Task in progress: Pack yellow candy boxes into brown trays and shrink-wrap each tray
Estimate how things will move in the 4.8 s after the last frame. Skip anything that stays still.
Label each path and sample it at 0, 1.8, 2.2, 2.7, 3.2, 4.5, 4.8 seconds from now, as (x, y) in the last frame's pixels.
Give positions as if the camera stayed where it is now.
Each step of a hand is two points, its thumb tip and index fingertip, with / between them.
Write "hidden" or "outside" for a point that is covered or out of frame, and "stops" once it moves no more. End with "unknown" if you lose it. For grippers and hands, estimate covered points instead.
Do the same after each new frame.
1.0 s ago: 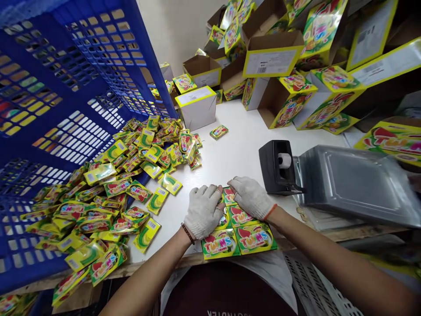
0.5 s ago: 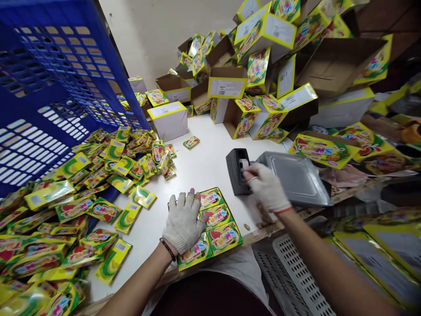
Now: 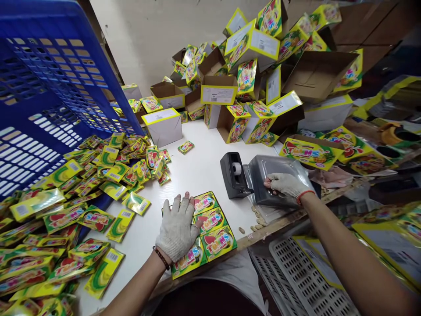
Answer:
clear plastic tray cover: (280, 180) (280, 178) (279, 179) (280, 177) hidden (199, 231) (199, 230)
left hand: (200, 218)/(193, 199) (199, 218)/(193, 200) (199, 218)/(193, 200) (199, 218)/(193, 200) (181, 209)/(170, 161) (219, 219)/(219, 201) (226, 227)/(220, 202)

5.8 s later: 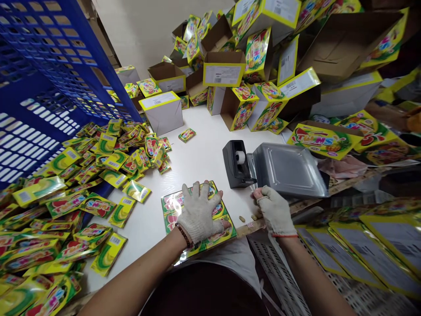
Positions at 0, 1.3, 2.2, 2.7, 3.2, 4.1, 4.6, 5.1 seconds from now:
tray filled with yellow candy boxes: (197, 218) (198, 217) (199, 188) (199, 188) (199, 188) (199, 187) (195, 180) (197, 178)
clear plastic tray cover: (197, 218) (198, 217) (199, 188) (199, 188) (199, 188) (199, 187) (195, 180) (197, 178)
strip of clear tape: hidden hidden (253, 185) (251, 186) (212, 217) (214, 208) hidden hidden
left hand: (230, 223)/(221, 192) (224, 228)/(229, 206) (200, 219)/(206, 207) (197, 214)/(200, 218) (195, 220)/(200, 217) (195, 202)/(193, 195) (177, 209)/(181, 203) (182, 208)/(186, 198)

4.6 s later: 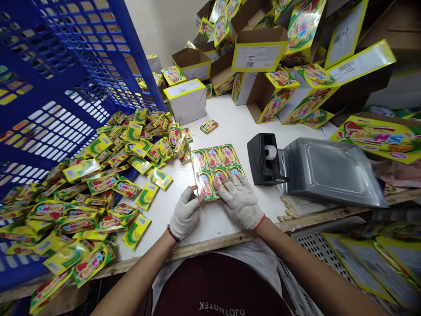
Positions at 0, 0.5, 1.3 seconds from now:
strip of clear tape: hidden (283, 167) (275, 199)
left hand: (199, 201)/(203, 195) (204, 200)/(207, 191) (207, 199)/(212, 202)
right hand: (219, 198)/(212, 182) (285, 175)/(283, 179) (270, 196)/(274, 205)

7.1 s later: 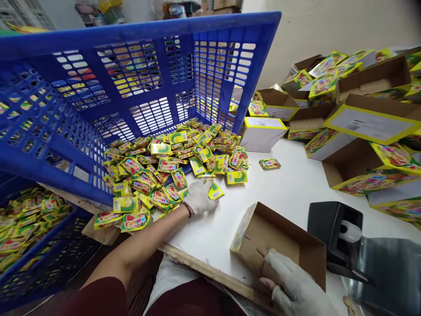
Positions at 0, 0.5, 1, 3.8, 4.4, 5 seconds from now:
stack of yellow candy boxes: hidden (222, 243) (214, 235) (204, 237) (217, 250) (250, 258)
yellow candy box: hidden hidden hidden (170, 216) (167, 217) (227, 231)
left hand: (218, 203)/(213, 184) (203, 204)/(201, 197) (194, 208)/(195, 214) (201, 260)/(211, 214) (193, 218)/(193, 205) (237, 209)/(233, 212)
right hand: (265, 278)/(256, 256) (222, 243)/(222, 236) (215, 228)/(217, 229) (196, 252)/(219, 215) (217, 265)/(224, 226) (245, 251)/(236, 249)

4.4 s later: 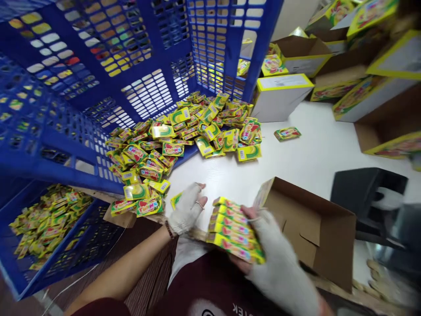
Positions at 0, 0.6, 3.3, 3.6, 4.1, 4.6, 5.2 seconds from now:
stack of yellow candy boxes: (235, 230) (269, 235) (262, 232) stops
stack of yellow candy boxes: hidden hidden (291, 164) (265, 164) (263, 166) (281, 152) (336, 152)
yellow candy box: (287, 133) (287, 133) (287, 133) (287, 133) (287, 133) (287, 133) (303, 141)
yellow candy box: (179, 201) (243, 211) hidden hidden hidden hidden hidden
left hand: (206, 201)/(204, 187) (253, 188)/(248, 191) (290, 167)/(291, 162) (239, 147)/(235, 138) (248, 139)/(254, 137) (274, 137)/(270, 140) (306, 148)/(296, 142)
right hand: (236, 245)/(240, 206) (265, 230)/(254, 226) (297, 155)/(277, 158) (265, 164)/(265, 161) (275, 169)/(261, 162) (279, 157)/(283, 150) (336, 146)/(331, 144)

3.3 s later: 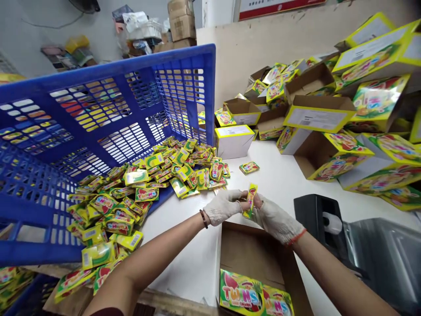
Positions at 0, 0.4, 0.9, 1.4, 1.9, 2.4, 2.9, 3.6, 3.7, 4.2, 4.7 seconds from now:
stack of yellow candy boxes: (250, 201) (232, 201) (232, 202) (242, 188) (282, 185) (269, 190) (255, 195) (250, 200) (249, 201) (270, 248) (242, 271)
yellow candy box: (249, 168) (249, 168) (249, 168) (249, 168) (261, 174) hidden hidden hidden hidden hidden hidden
left hand: (249, 204)/(250, 198) (209, 185)/(205, 176) (215, 178)/(220, 175) (235, 174)/(234, 177) (264, 181)/(256, 176) (212, 194)/(210, 178) (240, 174)/(240, 180) (248, 194)/(241, 182) (247, 193)/(241, 182) (218, 196)/(228, 202) (230, 236)/(224, 216)
right hand: (250, 193)/(240, 195) (232, 201)/(232, 198) (242, 205)/(230, 198) (241, 194)/(244, 186) (279, 180)/(278, 178) unknown

